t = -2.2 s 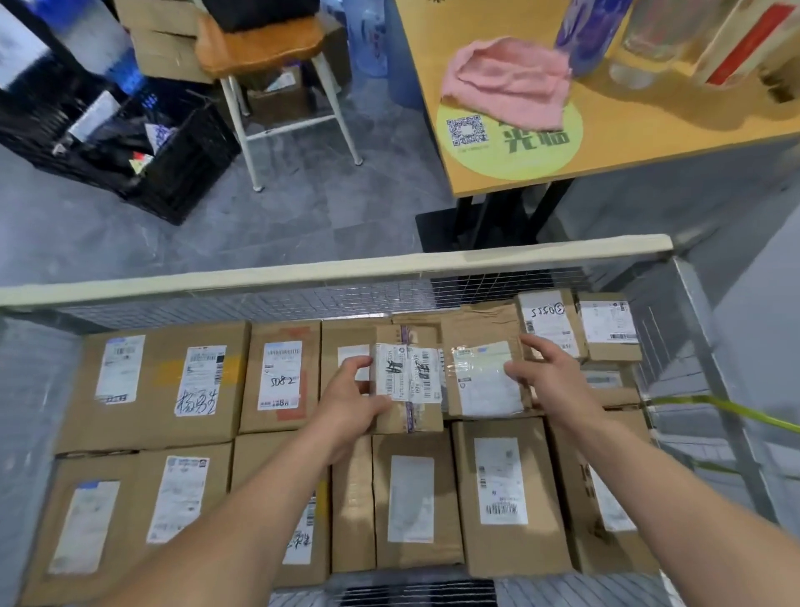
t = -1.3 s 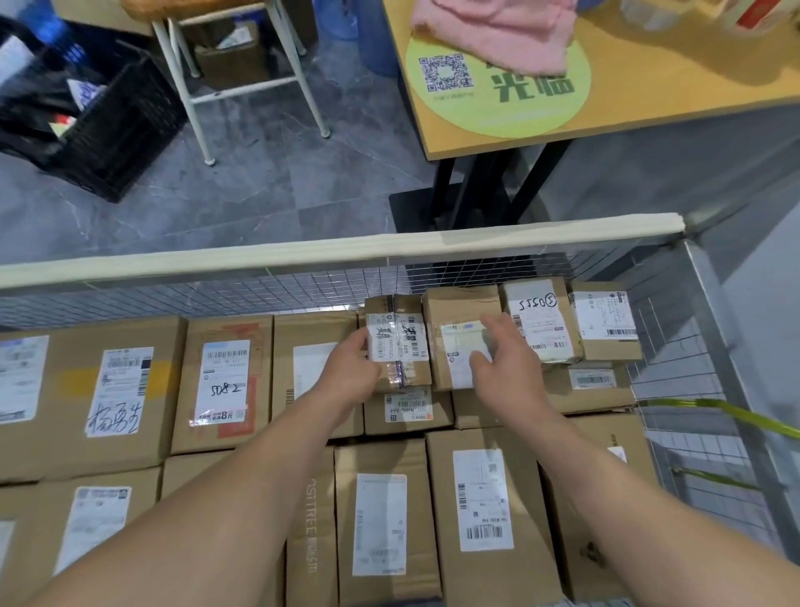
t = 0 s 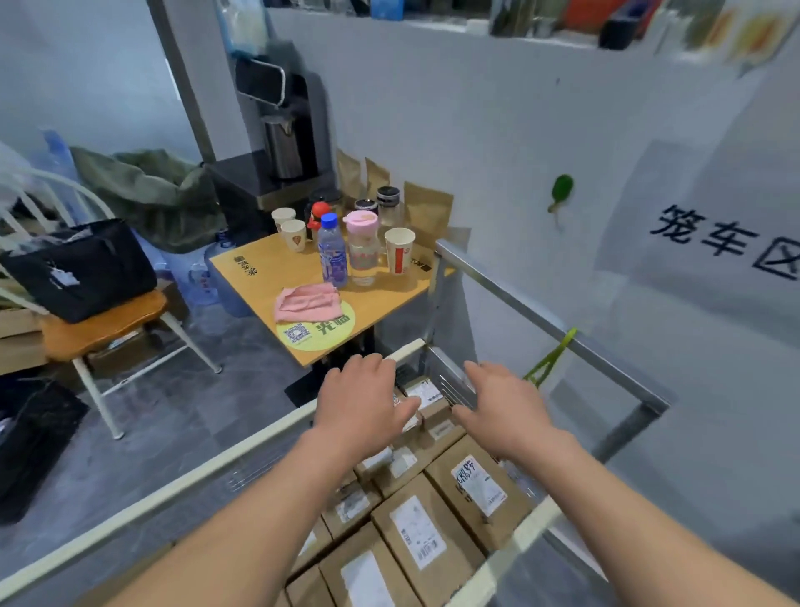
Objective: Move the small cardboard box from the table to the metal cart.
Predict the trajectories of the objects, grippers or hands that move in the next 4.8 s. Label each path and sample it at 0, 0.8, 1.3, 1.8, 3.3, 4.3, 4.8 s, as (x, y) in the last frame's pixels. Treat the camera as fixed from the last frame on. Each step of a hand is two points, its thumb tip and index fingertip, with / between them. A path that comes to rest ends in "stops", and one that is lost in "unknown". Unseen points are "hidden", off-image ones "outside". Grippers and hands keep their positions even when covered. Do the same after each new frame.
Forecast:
left hand: (418, 390)/(388, 386) outside outside outside unknown
right hand: (456, 400)/(466, 373) outside outside outside unknown

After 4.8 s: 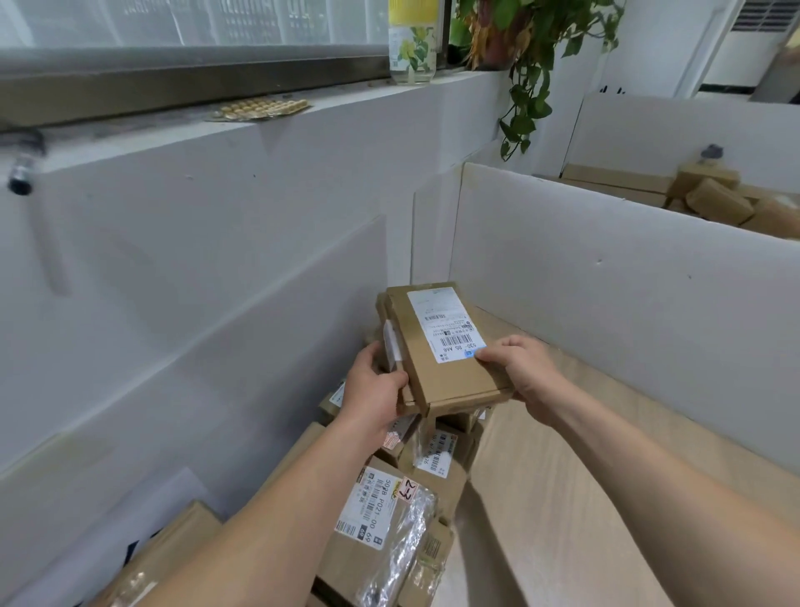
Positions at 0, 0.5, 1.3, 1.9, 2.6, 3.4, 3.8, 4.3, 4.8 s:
flat cardboard box with blue-cornered label: (446, 343) (506, 430) outside hidden hidden hidden hidden hidden hidden
flat printed cardboard box with small label: (399, 355) (431, 413) outside hidden hidden hidden hidden hidden hidden
left hand: (404, 375)/(385, 341) (438, 496)/(425, 384) outside unknown
right hand: (475, 355)/(490, 353) (544, 445)/(535, 392) outside unknown

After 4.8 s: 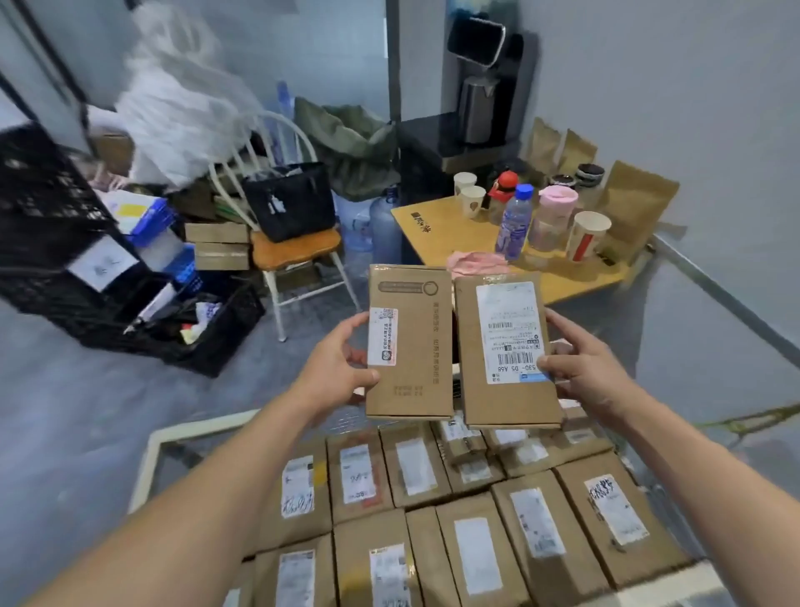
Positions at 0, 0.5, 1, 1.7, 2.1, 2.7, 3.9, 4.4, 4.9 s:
flat cardboard box with blue-cornered label: (506, 350) (450, 433) (423, 461) (414, 448) (414, 449) (413, 446) hidden hidden hidden
flat printed cardboard box with small label: (410, 342) (388, 445) (369, 471) (360, 467) (361, 466) (362, 461) hidden hidden hidden
left hand: (376, 378)/(372, 315) (367, 479)/(355, 428) (352, 498)/(339, 459) (345, 485)/(341, 458) (350, 490)/(345, 463) (350, 476)/(344, 453) outside unknown
right hand: (545, 366)/(540, 308) (477, 439)/(469, 400) (445, 463)/(441, 434) (437, 467)/(422, 448) (435, 479)/(419, 465) (440, 473)/(425, 452) outside unknown

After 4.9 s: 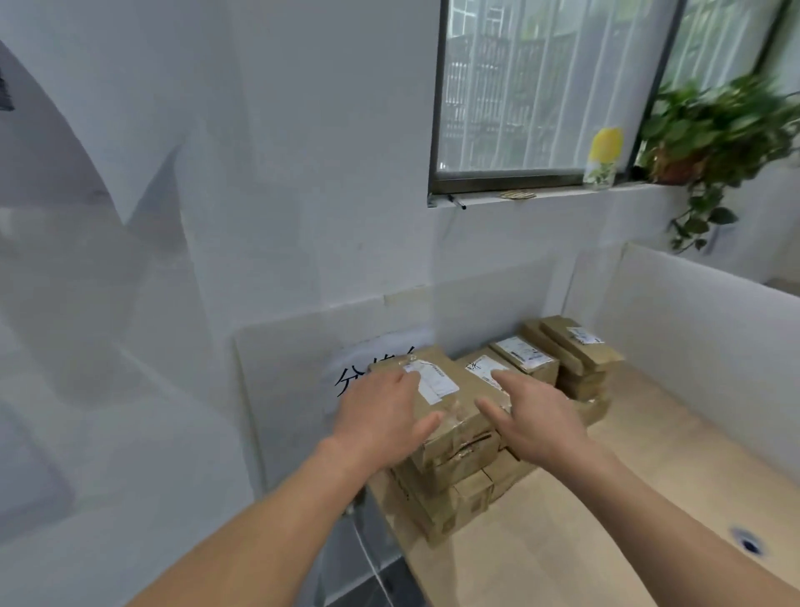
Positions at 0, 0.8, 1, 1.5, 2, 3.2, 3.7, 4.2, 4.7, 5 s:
cardboard box marked 7786: (559, 349) (559, 349) (559, 349) (559, 349) (559, 349) (574, 342) (617, 369) (639, 465) (588, 532) (567, 549)
narrow cardboard box with scribbled barcode label: (581, 340) (581, 340) (581, 340) (581, 340) (581, 340) (601, 351) (652, 382) (683, 500) (627, 573) (590, 592)
left hand: (442, 406)/(418, 379) (535, 386)/(512, 364) (551, 391)/(526, 366) (578, 361)/(558, 352) (563, 336)/(547, 341) (574, 340)/(575, 343) (616, 370)/(619, 362) (630, 474)/(641, 463) (586, 541)/(595, 525) (544, 545)/(557, 530)
right hand: (479, 392)/(492, 372) (578, 382)/(596, 361) (595, 389)/(611, 369) (619, 371)/(634, 368) (598, 337)/(613, 339) (603, 344)/(622, 354) (657, 379)/(680, 386) (692, 502)/(717, 498) (639, 575)/(656, 567) (604, 594)/(611, 583)

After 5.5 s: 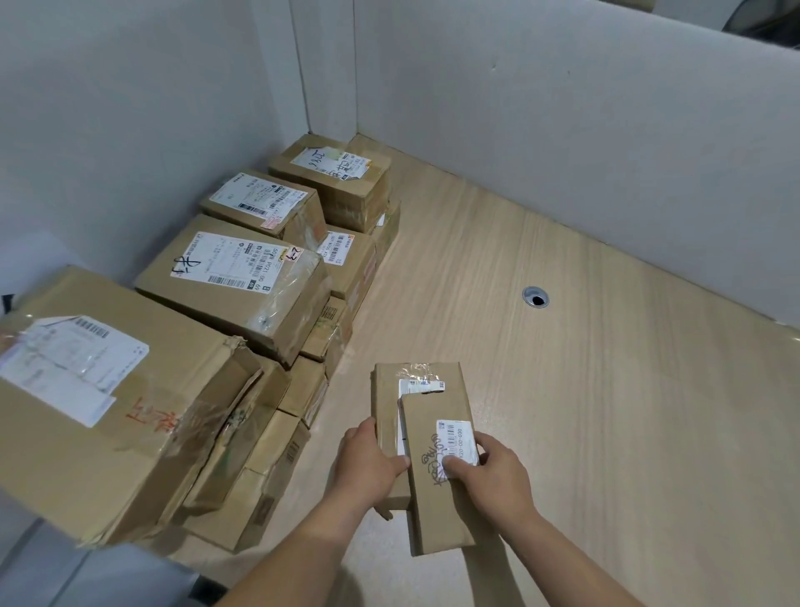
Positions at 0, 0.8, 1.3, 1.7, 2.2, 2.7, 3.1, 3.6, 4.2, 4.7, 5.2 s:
cardboard box marked 7786: (406, 428) (405, 455) (406, 538) outside hidden hidden hidden hidden hidden hidden hidden
narrow cardboard box with scribbled barcode label: (446, 471) (471, 480) (526, 476) (485, 565) outside hidden hidden hidden hidden hidden hidden
left hand: (410, 458)/(388, 426) (389, 480)/(372, 429) outside/(333, 523) outside unknown
right hand: (449, 460)/(455, 436) (485, 481)/(483, 474) (555, 465)/(528, 412) (518, 532)/(470, 468) outside unknown

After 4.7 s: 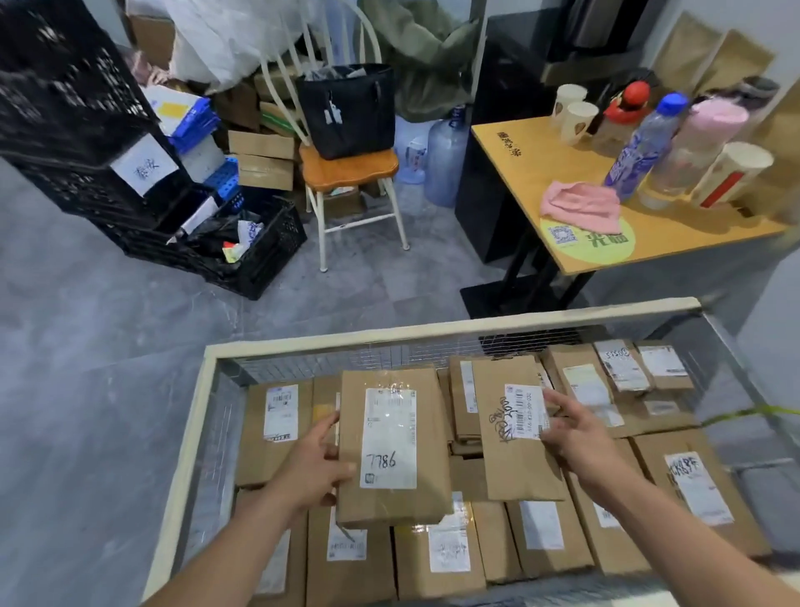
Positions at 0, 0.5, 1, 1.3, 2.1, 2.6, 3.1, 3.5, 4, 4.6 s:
cardboard box marked 7786: (392, 444) (422, 424) (423, 404) (424, 401) (451, 432) hidden hidden hidden hidden hidden
narrow cardboard box with scribbled barcode label: (516, 427) (486, 395) (480, 386) (481, 384) (523, 404) hidden hidden hidden hidden hidden
left hand: (352, 474)/(339, 411) (399, 441)/(382, 401) (400, 418)/(385, 388) (398, 419)/(387, 389) (534, 369)/(518, 331) outside unknown
right hand: (545, 438)/(540, 397) (511, 408)/(501, 381) (501, 393)/(496, 370) (496, 403)/(490, 382) (596, 401)/(614, 372) outside unknown

